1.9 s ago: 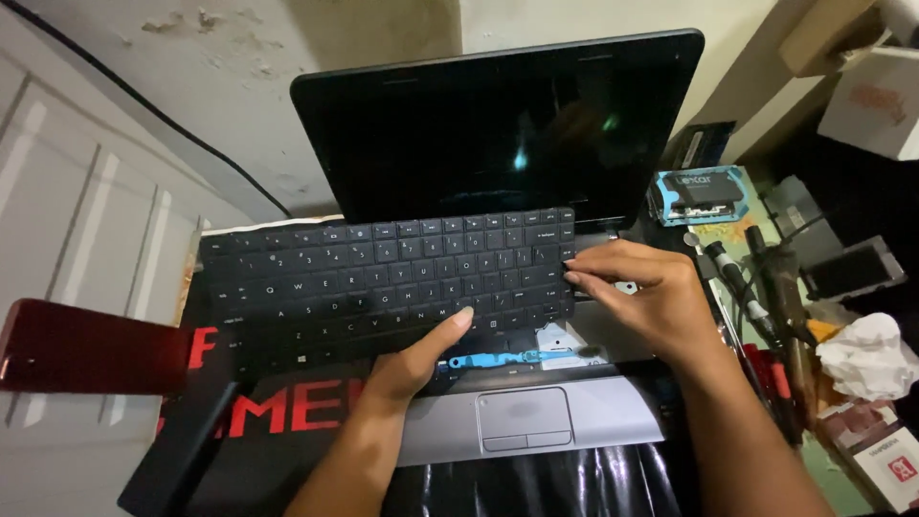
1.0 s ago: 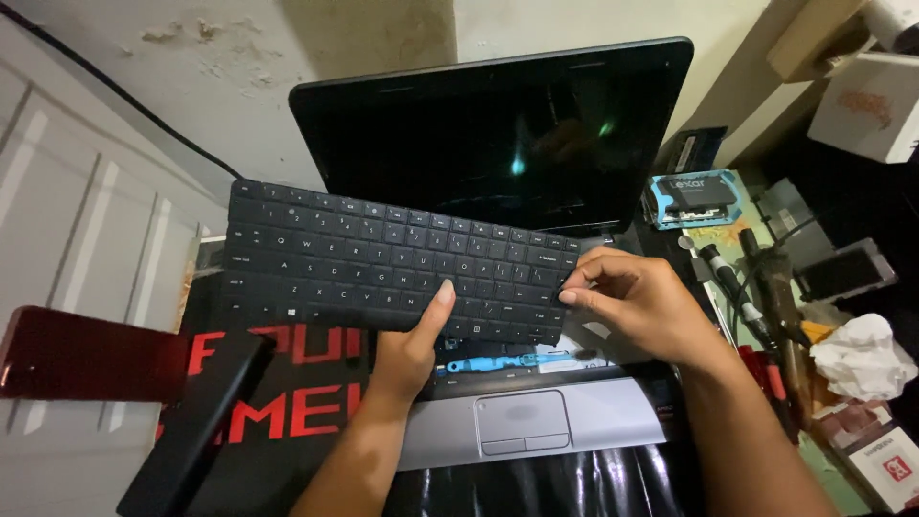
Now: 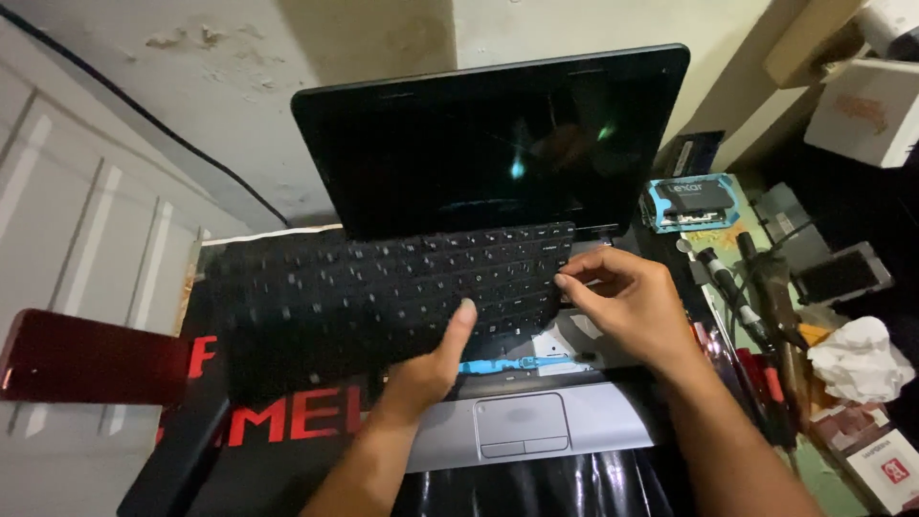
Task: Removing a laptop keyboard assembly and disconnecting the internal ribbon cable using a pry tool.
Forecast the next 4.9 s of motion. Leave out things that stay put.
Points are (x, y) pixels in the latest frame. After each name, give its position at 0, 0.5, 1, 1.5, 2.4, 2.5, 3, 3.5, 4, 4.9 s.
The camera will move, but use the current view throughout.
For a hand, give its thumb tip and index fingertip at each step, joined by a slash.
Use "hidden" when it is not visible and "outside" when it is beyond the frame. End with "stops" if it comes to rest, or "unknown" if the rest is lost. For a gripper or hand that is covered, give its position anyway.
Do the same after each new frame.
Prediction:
black laptop keyboard: (399, 304) (444, 338) (450, 334) (453, 334) (425, 309) (407, 290) (402, 276) (410, 290) (416, 292) (409, 283)
left hand: (484, 316)/(462, 283) (534, 332)/(504, 300) (534, 337)/(506, 301) (532, 337)/(509, 300) (499, 314)/(459, 281) (496, 311)/(452, 285) (466, 314)/(446, 271) (493, 320)/(451, 291) (505, 313)/(457, 292) (489, 321)/(459, 290)
right hand: (559, 287)/(565, 275) (574, 268)/(582, 263) (578, 267)/(584, 252) (580, 266)/(580, 258) (572, 261)/(581, 248) (570, 258)/(577, 245) (565, 268)/(570, 254) (570, 258)/(585, 247) stops

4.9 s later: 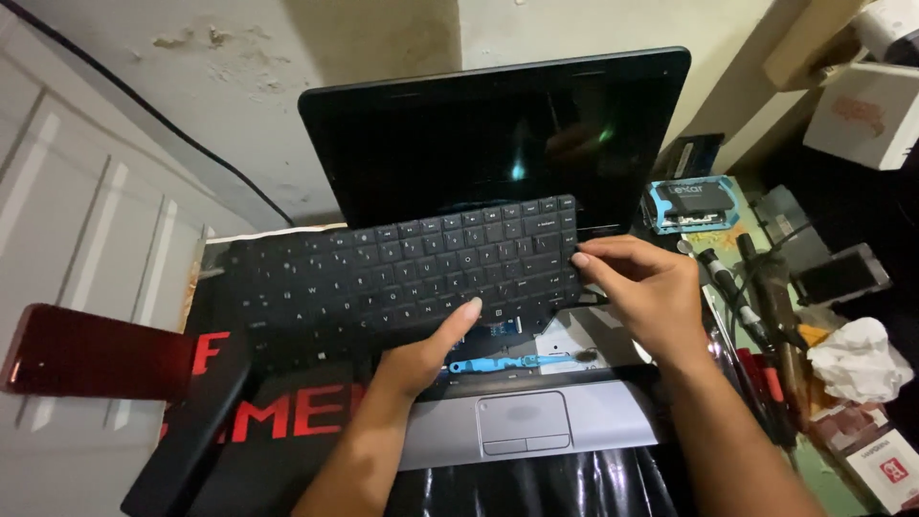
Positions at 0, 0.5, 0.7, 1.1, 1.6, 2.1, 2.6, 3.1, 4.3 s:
black laptop keyboard: (411, 281) (403, 277) (414, 282) (418, 280) (410, 291) (410, 296) (407, 285) (406, 280) (432, 315)
left hand: (490, 319)/(460, 288) (468, 300)/(453, 262) (487, 299)/(464, 274) (479, 313)/(465, 273) (493, 295)/(467, 274) (504, 296)/(472, 284) (484, 294)/(458, 260) (479, 296)/(455, 268) (505, 317)/(488, 288)
right hand: (576, 260)/(584, 248) (571, 287)/(570, 276) (571, 292)/(572, 282) (572, 297)/(572, 287) (563, 270)/(573, 267) (561, 263)/(576, 261) (558, 265)/(573, 260) (559, 265)/(574, 260) (569, 274)/(572, 272)

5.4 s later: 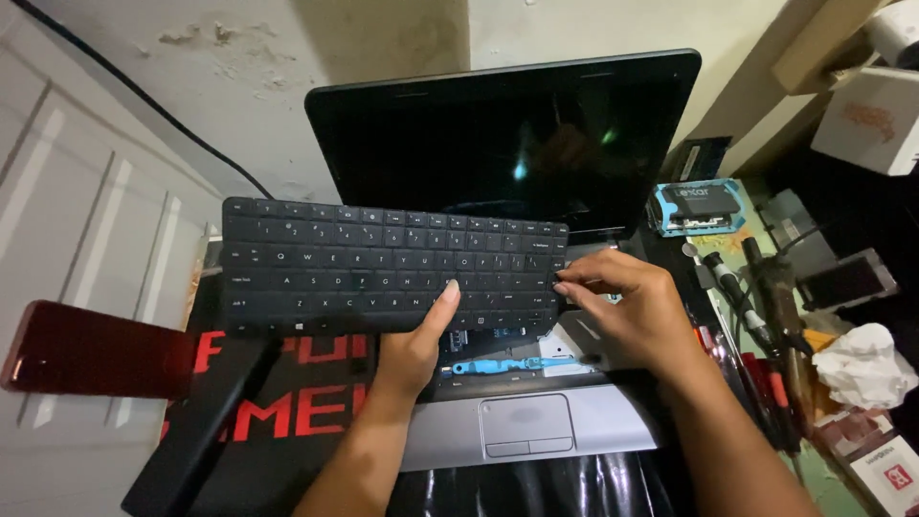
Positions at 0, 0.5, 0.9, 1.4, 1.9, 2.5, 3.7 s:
black laptop keyboard: (398, 270) (415, 265) (413, 263) (412, 264) (411, 261) (400, 262) (410, 267)
small black keycap: hidden hidden hidden (567, 281) (575, 289) (590, 281) hidden
left hand: (456, 294)/(447, 254) (472, 294)/(463, 257) (473, 296)/(460, 259) (476, 291)/(461, 258) (462, 291)/(448, 251) (430, 268)/(423, 234) (459, 291)/(448, 263)
right hand: (565, 290)/(561, 276) (572, 301)/(576, 293) (575, 300)/(576, 288) (566, 297)/(570, 279) (582, 297)/(585, 287) (593, 295)/(586, 287) (564, 279)/(545, 266)

